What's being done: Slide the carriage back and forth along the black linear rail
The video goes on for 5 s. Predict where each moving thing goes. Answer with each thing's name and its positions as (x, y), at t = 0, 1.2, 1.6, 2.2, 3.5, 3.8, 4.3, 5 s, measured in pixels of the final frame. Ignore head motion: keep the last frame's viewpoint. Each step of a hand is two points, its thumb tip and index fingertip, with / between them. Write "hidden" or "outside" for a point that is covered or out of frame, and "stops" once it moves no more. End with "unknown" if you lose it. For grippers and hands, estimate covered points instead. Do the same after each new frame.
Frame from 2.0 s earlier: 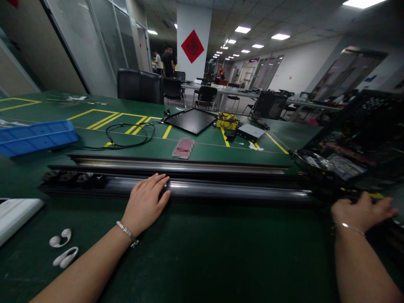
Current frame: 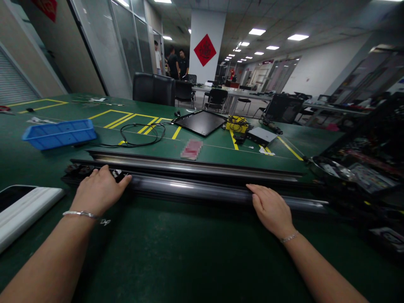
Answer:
small black rail carriage: (117, 175) (144, 180) (148, 180) (161, 182) (168, 183) (175, 184) (181, 184) (181, 185)
left hand: (131, 176)/(111, 172) (144, 197)/(138, 173) (148, 199)/(143, 174) (161, 200)/(156, 177) (166, 202)/(166, 178) (169, 203)/(171, 180) (170, 202)/(175, 181) (175, 202)/(181, 182)
right hand: (254, 195)/(247, 186) (254, 195)/(246, 186) (254, 195)/(247, 186) (255, 194)/(246, 186) (255, 195)/(247, 186) (254, 195)/(246, 186) (255, 195)/(247, 186) (181, 188)/(181, 180)

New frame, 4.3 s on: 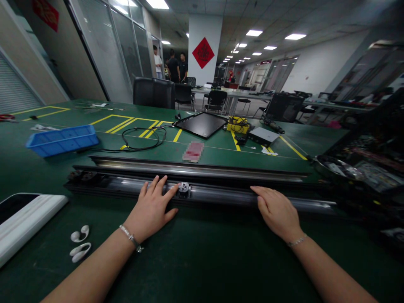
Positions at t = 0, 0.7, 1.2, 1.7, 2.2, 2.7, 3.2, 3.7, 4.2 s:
small black rail carriage: (184, 189) (186, 189) (192, 190) (193, 189) (195, 190) (196, 189) (204, 190) (211, 191) (219, 190)
right hand: (259, 197)/(251, 188) (183, 192)/(184, 183) (190, 192)/(190, 186) (190, 191)/(192, 186) (194, 191)/(195, 187) (194, 190)/(196, 187) (203, 190)/(205, 188) (208, 191)/(210, 189) (216, 192)/(220, 188)

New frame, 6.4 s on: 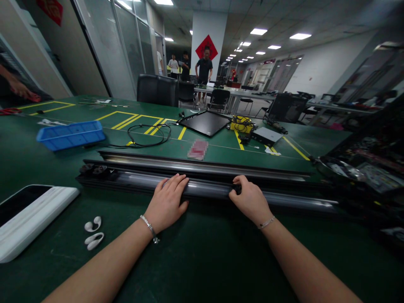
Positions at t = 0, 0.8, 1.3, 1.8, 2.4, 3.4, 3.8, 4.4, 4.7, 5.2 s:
small black rail carriage: (237, 189) (240, 188) (242, 188) (247, 188) (252, 189) (257, 190) stops
right hand: (234, 190)/(234, 183) (238, 190)/(238, 185) (240, 191)/(238, 185) (242, 191)/(245, 184) (247, 192)/(249, 185) (250, 192)/(257, 190) (252, 192)/(257, 190) stops

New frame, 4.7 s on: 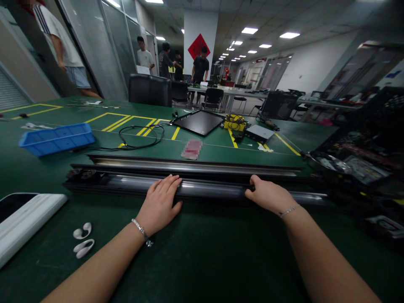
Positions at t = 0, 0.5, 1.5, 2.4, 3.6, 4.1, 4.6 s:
small black rail carriage: (252, 187) (252, 187) (263, 188) (270, 188) (283, 190) (284, 190) hidden
right hand: (248, 190)/(251, 186) (248, 190)/(252, 185) (256, 191)/(260, 185) (263, 192)/(267, 186) (274, 192)/(278, 188) (274, 191)/(277, 188) unknown

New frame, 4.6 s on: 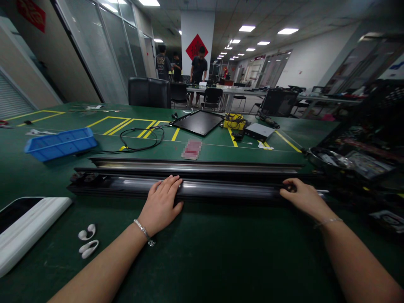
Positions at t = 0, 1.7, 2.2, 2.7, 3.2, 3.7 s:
small black rail carriage: hidden (304, 189) (310, 190) (318, 190) (325, 191) (340, 194)

